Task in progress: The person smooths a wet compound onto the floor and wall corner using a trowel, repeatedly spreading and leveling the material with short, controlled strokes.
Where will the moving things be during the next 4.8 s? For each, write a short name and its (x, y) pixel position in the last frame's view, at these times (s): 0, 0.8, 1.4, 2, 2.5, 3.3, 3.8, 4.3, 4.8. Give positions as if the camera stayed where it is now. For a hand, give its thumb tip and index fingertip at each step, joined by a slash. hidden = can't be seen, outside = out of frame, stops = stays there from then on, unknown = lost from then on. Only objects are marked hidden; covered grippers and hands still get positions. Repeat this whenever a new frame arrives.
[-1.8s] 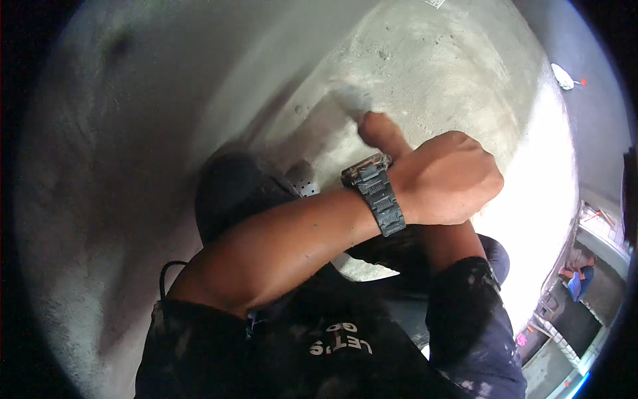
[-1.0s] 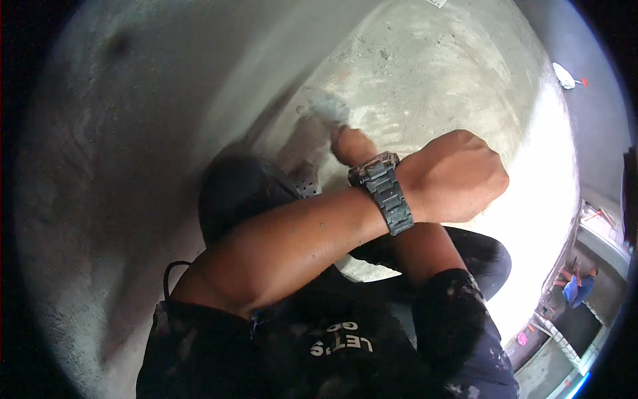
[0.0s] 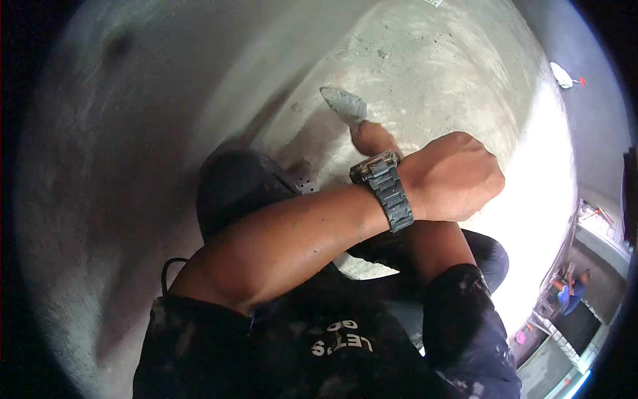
pointed metal trowel: (347, 106) (363, 106) (338, 119) (330, 119) (365, 81) (333, 101) (355, 78) (348, 88) (333, 122)
left hand: (475, 196)/(468, 190) (488, 200)/(481, 196) (484, 201)/(476, 197) (481, 198)/(476, 195) (489, 199)/(481, 194) (483, 188)/(473, 184) (486, 192)/(478, 186) (482, 190)/(475, 185) (481, 191)/(475, 190)
right hand: (356, 123)/(366, 130) (364, 126)/(371, 136) (352, 142)/(362, 148) (330, 145)/(340, 154) (362, 104)/(361, 114) (327, 130)/(332, 132) (352, 106)/(355, 112) (343, 115)/(352, 127) (340, 140)/(349, 146)

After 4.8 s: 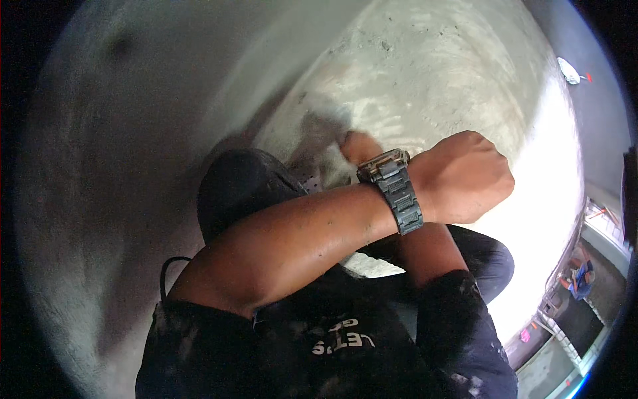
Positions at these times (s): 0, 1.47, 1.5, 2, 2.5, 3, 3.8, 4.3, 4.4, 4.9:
pointed metal trowel: (332, 117) (310, 117) (314, 113) (333, 112) (341, 112) (382, 109) (350, 121) (339, 105) (312, 111) (318, 74)
left hand: (486, 189)/(480, 188) (476, 184)/(470, 181) (474, 184)/(469, 179) (483, 194)/(474, 187) (474, 204)/(468, 201) (485, 206)/(477, 201) (484, 209)/(478, 205) (480, 207)/(473, 204) (474, 201)/(467, 201) (481, 203)/(471, 203)
right hand: (339, 136)/(349, 141) (332, 140)/(338, 143) (331, 139)/(337, 142) (355, 127)/(362, 132) (351, 136)/(362, 143) (379, 132)/(387, 139) (357, 140)/(369, 150) (359, 122)/(371, 128) (338, 122)/(351, 129) (322, 92)/(313, 100)

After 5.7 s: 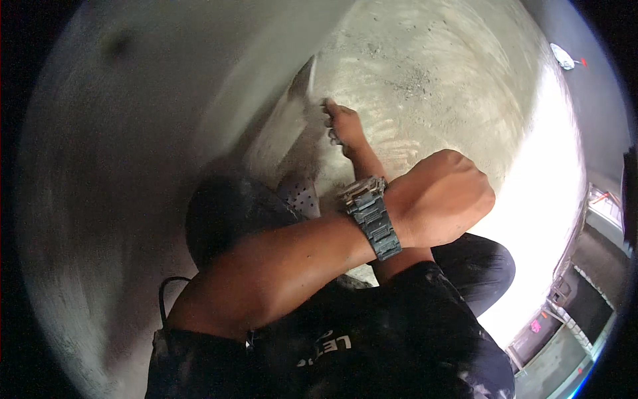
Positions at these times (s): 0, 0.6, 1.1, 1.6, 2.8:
pointed metal trowel: (312, 80) (371, 81) (336, 55) (351, 55) (338, 46)
left hand: (477, 209)/(465, 202) (479, 209)/(471, 202) (477, 205)/(470, 196) (480, 207)/(477, 199) (487, 205)/(488, 189)
right hand: (329, 98)/(323, 111) (383, 100)/(371, 109) (357, 73)/(348, 84) (366, 75)/(355, 86) (345, 62)/(338, 73)

